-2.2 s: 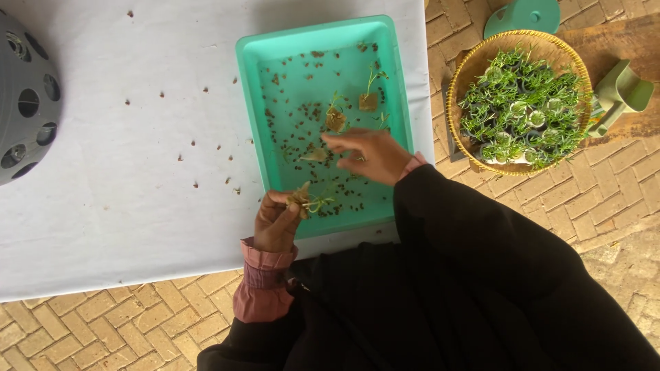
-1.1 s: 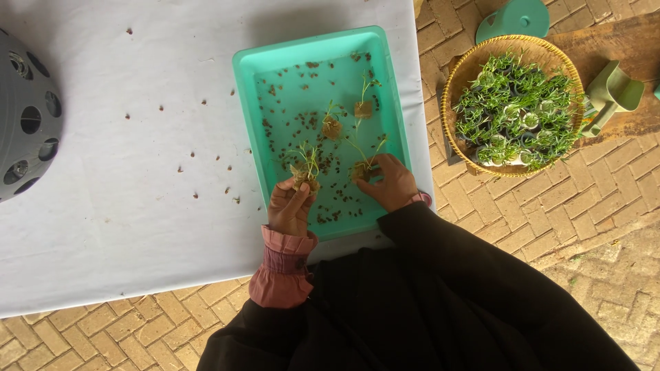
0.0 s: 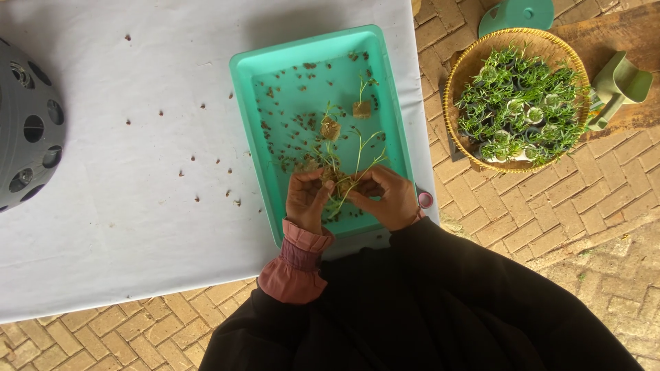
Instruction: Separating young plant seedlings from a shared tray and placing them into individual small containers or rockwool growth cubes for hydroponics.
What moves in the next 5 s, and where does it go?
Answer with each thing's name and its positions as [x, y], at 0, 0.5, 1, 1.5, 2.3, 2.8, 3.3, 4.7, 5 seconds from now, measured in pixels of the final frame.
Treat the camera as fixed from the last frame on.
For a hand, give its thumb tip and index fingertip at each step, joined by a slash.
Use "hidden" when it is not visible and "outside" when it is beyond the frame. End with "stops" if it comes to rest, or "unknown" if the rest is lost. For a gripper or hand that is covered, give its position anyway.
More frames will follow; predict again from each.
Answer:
bunch of seedlings in rockwool: [329, 179] [332, 180] [326, 181] [326, 183] [340, 184] [338, 188] [339, 188] [289, 183] [289, 187]
small rockwool seedling cube: [362, 108] [362, 108] [362, 108] [362, 108] [362, 108] [362, 108] [362, 108] [347, 127] [333, 134]
left hand: [330, 185]/[320, 175] [334, 189]/[320, 183] [333, 187]/[317, 182] [330, 192]/[316, 186] [333, 194]/[328, 186] [334, 198]/[324, 188] [336, 203]/[328, 189] [299, 198]/[280, 188] [297, 200]/[278, 190]
right hand: [347, 193]/[354, 181] [361, 178]/[353, 187] [350, 204]/[350, 199] [353, 199]/[355, 192] [348, 201]/[353, 190] [346, 206]/[348, 188] [351, 198]/[354, 191] [351, 135]/[356, 123] [331, 148]/[338, 133]

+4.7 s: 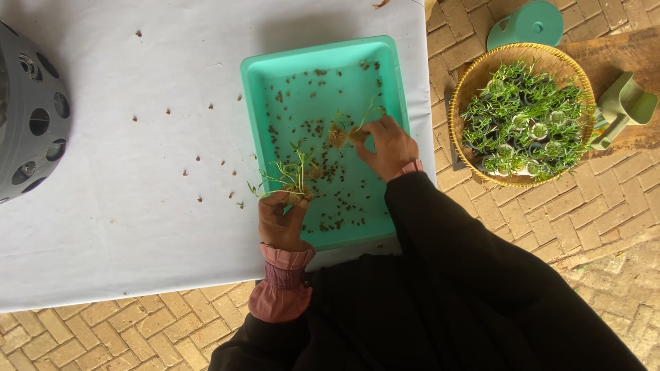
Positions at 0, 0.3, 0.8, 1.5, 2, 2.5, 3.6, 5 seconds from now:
bunch of seedlings in rockwool: [296, 190] [296, 193] [302, 197] [336, 213] [342, 209] [345, 215] [408, 209] [414, 210]
small rockwool seedling cube: [357, 136] [343, 143] [349, 171] hidden hidden hidden hidden hidden
small rockwool seedling cube: [337, 137] [337, 137] [343, 171] hidden hidden [348, 186] stops
left hand: [305, 205]/[287, 194] [304, 207]/[285, 196] [306, 211]/[289, 199] [335, 225]/[324, 200] [340, 229]/[329, 202] [336, 228]/[329, 201] [99, 204]/[74, 180] unknown
right hand: [360, 143]/[366, 132] [339, 155]/[347, 141] [354, 180]/[357, 162] [343, 244]/[335, 192] [341, 240]/[329, 197] [343, 236]/[338, 203] [390, 215]/[395, 203] [396, 210]/[408, 197]

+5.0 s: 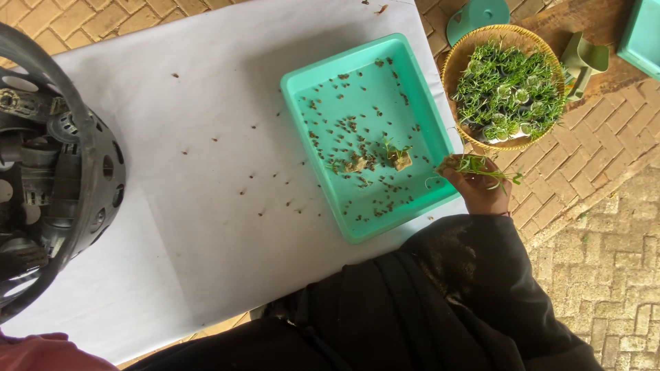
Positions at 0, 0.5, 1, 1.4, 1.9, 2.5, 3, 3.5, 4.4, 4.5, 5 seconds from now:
bunch of seedlings in rockwool: [466, 167] [507, 159] [488, 163] [475, 172] [477, 162] [451, 146] [487, 120] stops
small rockwool seedling cube: hidden hidden hidden hidden hidden hidden hidden [397, 170] [400, 196] [401, 197] [399, 190]
small black net pot: hidden hidden hidden [52, 233] [42, 255] [387, 171] [407, 159] stops
right hand: [451, 172]/[457, 158] [458, 169]/[462, 154] [450, 176]/[453, 163] [460, 176]/[460, 167] [452, 171]/[455, 162] [416, 173]/[434, 154] [401, 167]/[393, 154] [401, 177]/[408, 159] [412, 187]/[407, 182] [412, 186]/[407, 181] [409, 181]/[402, 177]

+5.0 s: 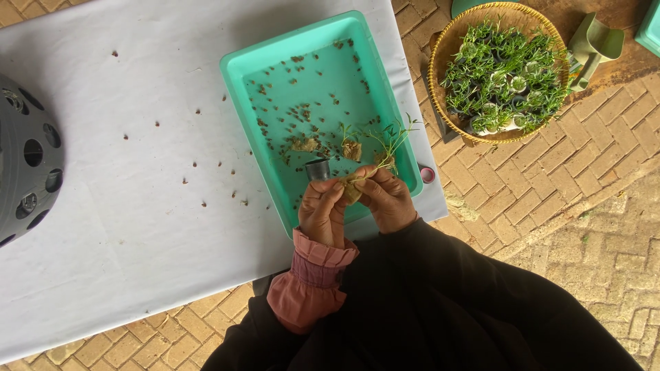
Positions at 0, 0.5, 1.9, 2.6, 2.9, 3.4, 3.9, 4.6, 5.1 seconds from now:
small rockwool seedling cube: [352, 150] [352, 150] [352, 150] [349, 144] [349, 149] [346, 146] [342, 152] [342, 151] [339, 147]
left hand: [335, 187]/[335, 185] [334, 184]/[331, 177] [331, 171]/[331, 172] [314, 149]/[311, 150] [320, 152]/[319, 154] [336, 153]/[329, 153] [335, 160]/[325, 161] [336, 160]/[327, 161] [329, 155]/[322, 155]
right hand: [362, 182]/[356, 177] [367, 176]/[362, 170] [363, 176]/[357, 175] [353, 157]/[352, 143] [346, 158]/[355, 143] [352, 159]/[357, 146] [350, 160]/[353, 149] [349, 159]/[352, 148] [350, 153]/[352, 148]

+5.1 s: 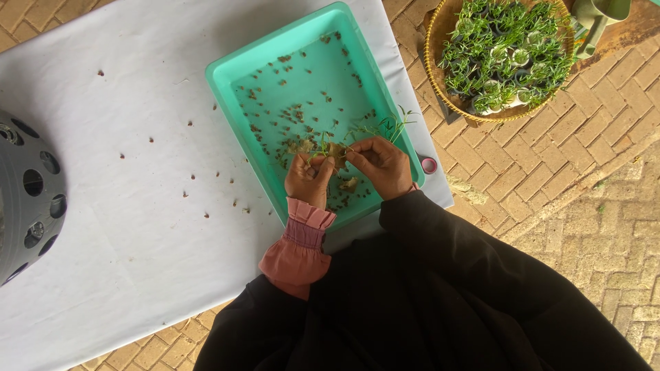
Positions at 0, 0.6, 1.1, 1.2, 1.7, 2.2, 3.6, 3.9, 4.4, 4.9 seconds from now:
bunch of seedlings in rockwool: [391, 133] [391, 133] [391, 133] [391, 133] [391, 133] [391, 133] [361, 149] [356, 154] [358, 160] [358, 165]
small rockwool seedling cube: [336, 155] [319, 136] [336, 131] stops
left hand: [329, 159]/[322, 160] [319, 145]/[311, 147] [329, 151]/[326, 151] [331, 151]/[329, 151] [331, 153]/[331, 148] [323, 151]/[321, 151] [353, 156]/[349, 153] [345, 158]/[341, 154] [344, 163]/[340, 159] [337, 162]/[336, 159]
right hand: [350, 157]/[352, 151] [361, 145]/[357, 141] [346, 147]/[347, 140] [342, 152]/[343, 145] [346, 159]/[341, 146] [399, 160]/[399, 149] [363, 163]/[369, 150] [361, 169]/[363, 153] [362, 173]/[363, 156] [367, 174]/[365, 158]

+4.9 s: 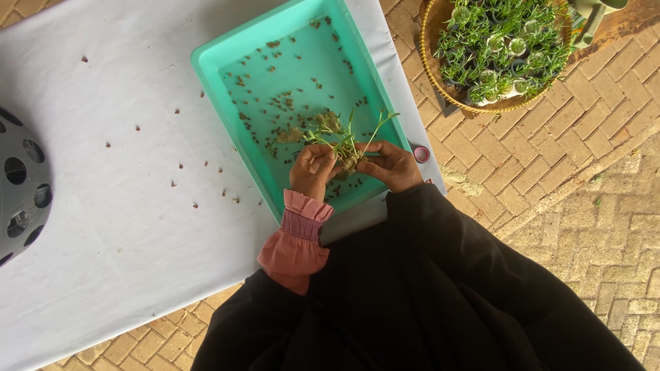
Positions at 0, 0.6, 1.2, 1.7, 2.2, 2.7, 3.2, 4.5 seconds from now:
bunch of seedlings in rockwool: [348, 156] [356, 160] [363, 162] [369, 163] [368, 169] [362, 171] [367, 171] [385, 163]
left hand: [332, 154]/[331, 151] [343, 156]/[338, 155] [351, 166]/[347, 152] [343, 164]/[346, 155] [351, 176]/[346, 145] [349, 177]/[344, 154] [352, 185]/[349, 159] [321, 166]/[292, 143]
right hand: [363, 166]/[361, 149] [358, 170]/[360, 154] [356, 165]/[364, 152] [352, 168]/[362, 156] [354, 168]/[363, 158] [359, 176]/[367, 157] [359, 183]/[352, 167] [406, 164]/[407, 150]

